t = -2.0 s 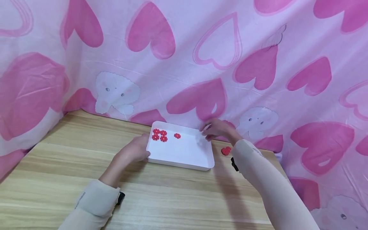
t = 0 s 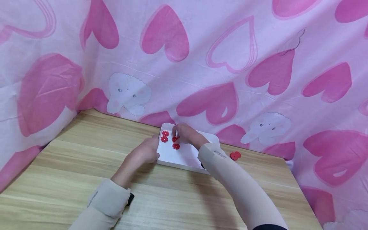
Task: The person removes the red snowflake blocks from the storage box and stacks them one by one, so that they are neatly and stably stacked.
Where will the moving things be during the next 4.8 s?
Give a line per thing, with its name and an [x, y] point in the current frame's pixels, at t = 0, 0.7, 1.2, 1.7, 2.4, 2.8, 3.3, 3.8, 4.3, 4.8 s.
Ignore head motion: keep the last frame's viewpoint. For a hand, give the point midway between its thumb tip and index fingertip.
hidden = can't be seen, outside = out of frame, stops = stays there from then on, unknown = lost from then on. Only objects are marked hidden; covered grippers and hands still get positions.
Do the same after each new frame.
red snowflake block: [175, 139] [180, 140] [186, 139] [200, 137] [219, 140] [229, 143] [236, 148] [235, 154] stops
right hand: [174, 142] [179, 140] [187, 139] [201, 137] [222, 140] [231, 143] [239, 148] [238, 153] [235, 153] [233, 156]

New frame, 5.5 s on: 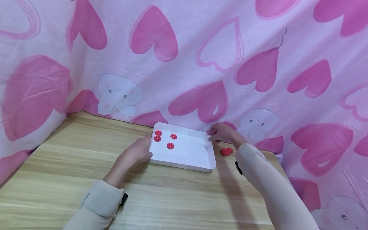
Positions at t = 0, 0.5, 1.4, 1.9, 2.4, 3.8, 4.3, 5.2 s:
red snowflake block: [170, 146] [170, 146] [169, 145] [170, 145] [179, 143] [216, 142] [226, 149] [224, 151]
right hand: [209, 139] [198, 137] [170, 146] [170, 146] [179, 143] [218, 142] [229, 149] [222, 142]

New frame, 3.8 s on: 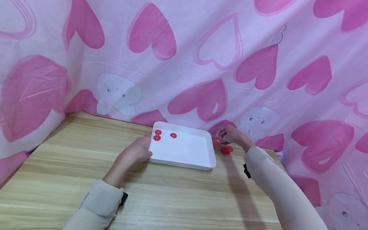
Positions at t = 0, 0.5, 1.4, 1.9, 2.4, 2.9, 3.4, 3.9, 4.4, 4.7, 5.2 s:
red snowflake block: [216, 141] [226, 148] stops
red snowflake block: [174, 135] [174, 135] [174, 135] [174, 135] [174, 135] [174, 135] [173, 135] [173, 138] [178, 140] [183, 140] [192, 138]
right hand: [218, 141] [229, 148] [222, 141] [210, 136] [198, 133] [184, 133] [173, 137] [173, 140] [179, 141] [184, 140] [194, 138]

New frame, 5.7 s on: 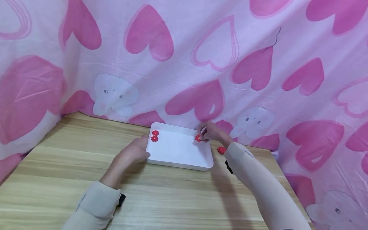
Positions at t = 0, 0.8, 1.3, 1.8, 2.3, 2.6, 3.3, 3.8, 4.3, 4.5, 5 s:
red snowflake block: [198, 138] [216, 142] [222, 148] stops
right hand: [199, 138] [219, 142] [225, 148] [224, 147] [215, 138] [208, 134] [186, 134] [170, 136] [160, 139] [157, 140] unknown

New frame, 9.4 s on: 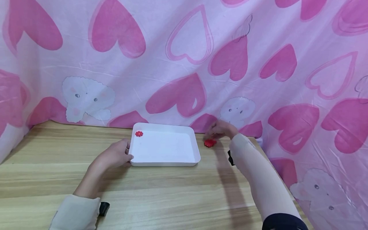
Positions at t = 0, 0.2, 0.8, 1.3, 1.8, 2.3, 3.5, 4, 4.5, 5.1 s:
red snowflake block: [139, 134] [139, 134] [139, 134] [139, 134] [139, 134] [139, 134] [145, 139] [149, 140] [154, 136] [168, 132]
right hand: [207, 136] [204, 133] [190, 130] [172, 129] [155, 129] [140, 133] [146, 141] [148, 140] [154, 136] [168, 131]

